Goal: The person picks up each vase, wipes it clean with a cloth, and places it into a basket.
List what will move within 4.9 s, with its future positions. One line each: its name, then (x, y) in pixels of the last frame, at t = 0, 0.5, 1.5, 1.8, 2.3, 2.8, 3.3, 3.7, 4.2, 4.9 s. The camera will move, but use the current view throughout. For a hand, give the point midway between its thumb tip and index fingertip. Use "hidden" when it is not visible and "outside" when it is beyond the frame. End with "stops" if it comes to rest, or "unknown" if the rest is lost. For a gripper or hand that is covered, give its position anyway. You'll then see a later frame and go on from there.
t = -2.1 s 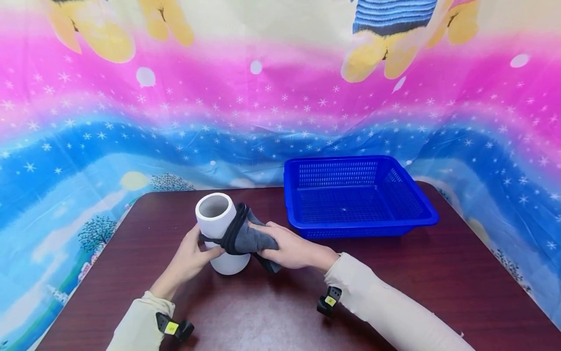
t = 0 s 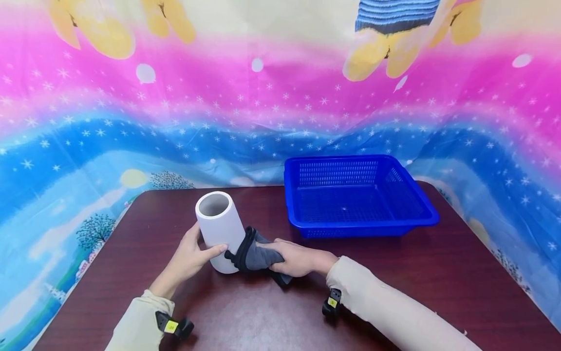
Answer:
dark gray cloth: (256, 253) (257, 259) (259, 264) (260, 264) (263, 262) (266, 252) (265, 237) (262, 229) (256, 222) (246, 219)
right hand: (263, 258) (266, 262) (269, 265) (271, 265) (273, 262) (273, 252) (272, 238) (269, 230) (264, 221) (254, 220)

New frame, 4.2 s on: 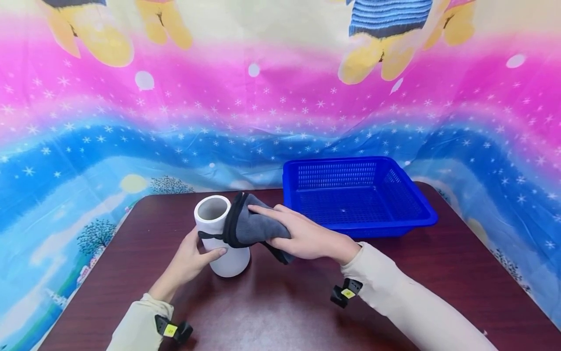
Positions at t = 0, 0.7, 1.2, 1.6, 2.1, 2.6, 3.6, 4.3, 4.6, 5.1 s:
dark gray cloth: (254, 224) (244, 221) (243, 224) (245, 228) (247, 231) (247, 232) (250, 242) (253, 250) (255, 253) (256, 255)
right hand: (261, 223) (252, 222) (251, 227) (253, 233) (253, 235) (254, 237) (257, 246) (261, 254) (262, 256) (265, 260)

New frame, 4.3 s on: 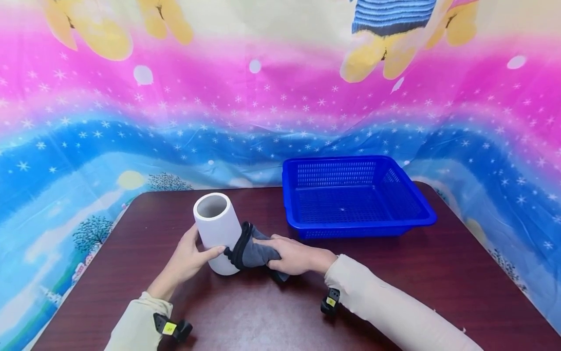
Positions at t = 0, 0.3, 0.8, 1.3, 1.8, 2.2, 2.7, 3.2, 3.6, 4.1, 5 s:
dark gray cloth: (252, 249) (254, 251) (255, 254) (257, 259) (257, 263) (257, 264) (262, 262) (267, 249) (264, 240) (253, 214) (241, 214)
right hand: (260, 253) (261, 254) (264, 259) (265, 264) (267, 268) (267, 268) (272, 263) (275, 250) (271, 241) (260, 217) (248, 216)

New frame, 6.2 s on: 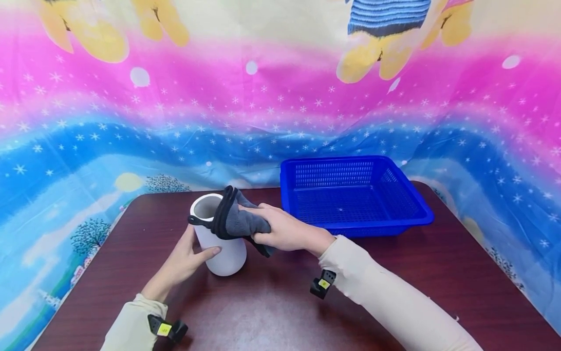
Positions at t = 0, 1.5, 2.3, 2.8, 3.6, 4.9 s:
dark gray cloth: (239, 217) (247, 237) (250, 247) (252, 252) (256, 263) (257, 264)
right hand: (246, 222) (253, 244) (258, 254) (261, 258) (266, 268) (267, 269)

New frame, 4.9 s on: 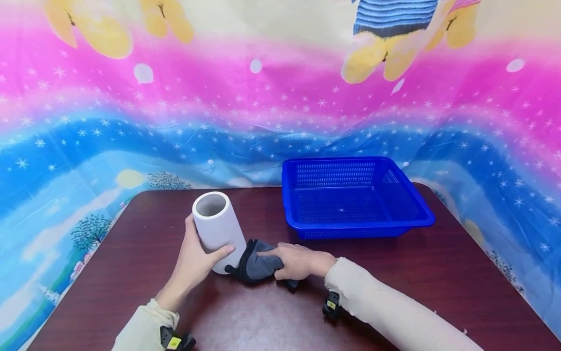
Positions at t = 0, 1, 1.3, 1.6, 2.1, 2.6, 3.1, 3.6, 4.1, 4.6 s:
dark gray cloth: (258, 263) (260, 265) (260, 260) (260, 252) (258, 234) (252, 222) (236, 216) (234, 217) (237, 221) (239, 226)
right hand: (268, 268) (269, 266) (269, 260) (269, 254) (266, 237) (260, 225) (245, 220) (244, 223) (245, 228) (246, 233)

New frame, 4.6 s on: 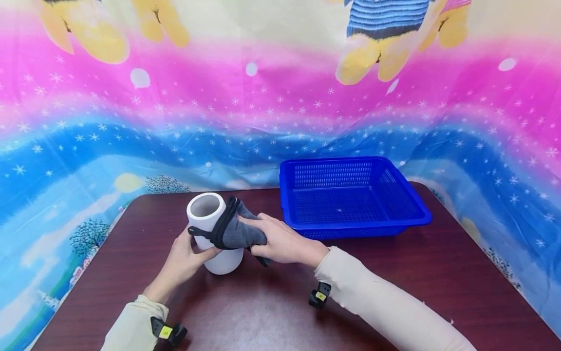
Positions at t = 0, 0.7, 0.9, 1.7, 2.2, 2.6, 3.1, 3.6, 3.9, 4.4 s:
dark gray cloth: (237, 227) (238, 230) (240, 233) (243, 238) (245, 241) (248, 247) (251, 257) (252, 261) stops
right hand: (244, 234) (246, 237) (247, 240) (249, 244) (252, 247) (255, 253) (260, 262) (261, 267) stops

